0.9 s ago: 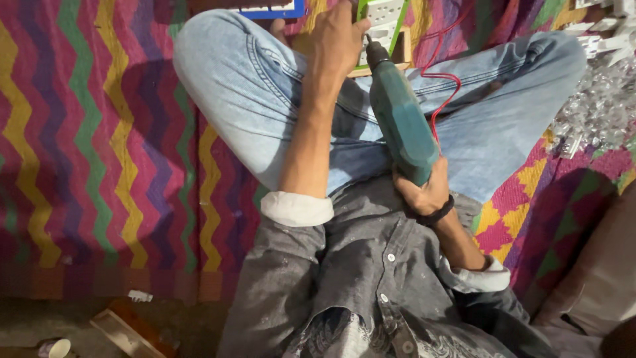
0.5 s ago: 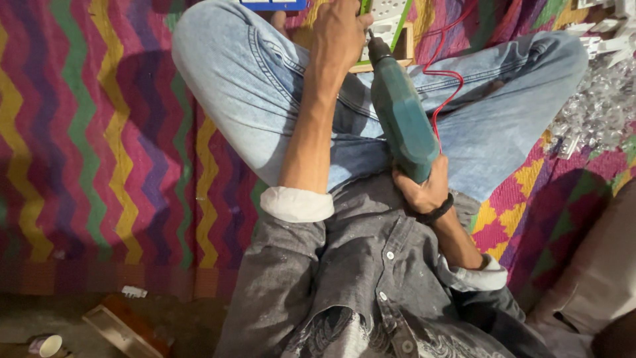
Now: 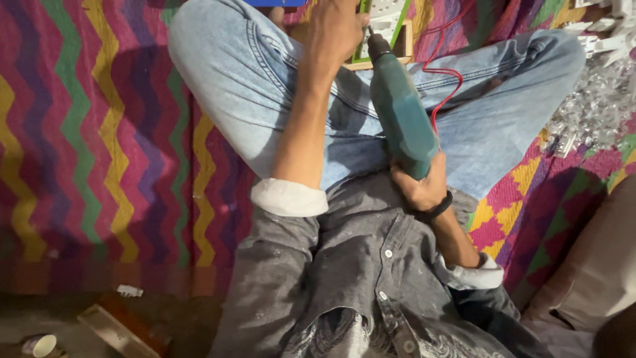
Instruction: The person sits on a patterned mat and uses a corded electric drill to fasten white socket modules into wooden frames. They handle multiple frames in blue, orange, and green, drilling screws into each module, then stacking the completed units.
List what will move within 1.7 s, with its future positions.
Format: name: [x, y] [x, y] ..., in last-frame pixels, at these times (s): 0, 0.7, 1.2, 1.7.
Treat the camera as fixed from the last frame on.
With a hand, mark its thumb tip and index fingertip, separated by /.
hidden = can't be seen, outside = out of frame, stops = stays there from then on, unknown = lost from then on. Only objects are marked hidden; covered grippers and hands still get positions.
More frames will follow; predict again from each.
left hand: [368, 16]/[359, 4] [367, 26]/[366, 19] unknown
right hand: [395, 169]/[397, 157] [398, 168]/[400, 159] [409, 170]/[402, 157] [408, 169]/[402, 154]

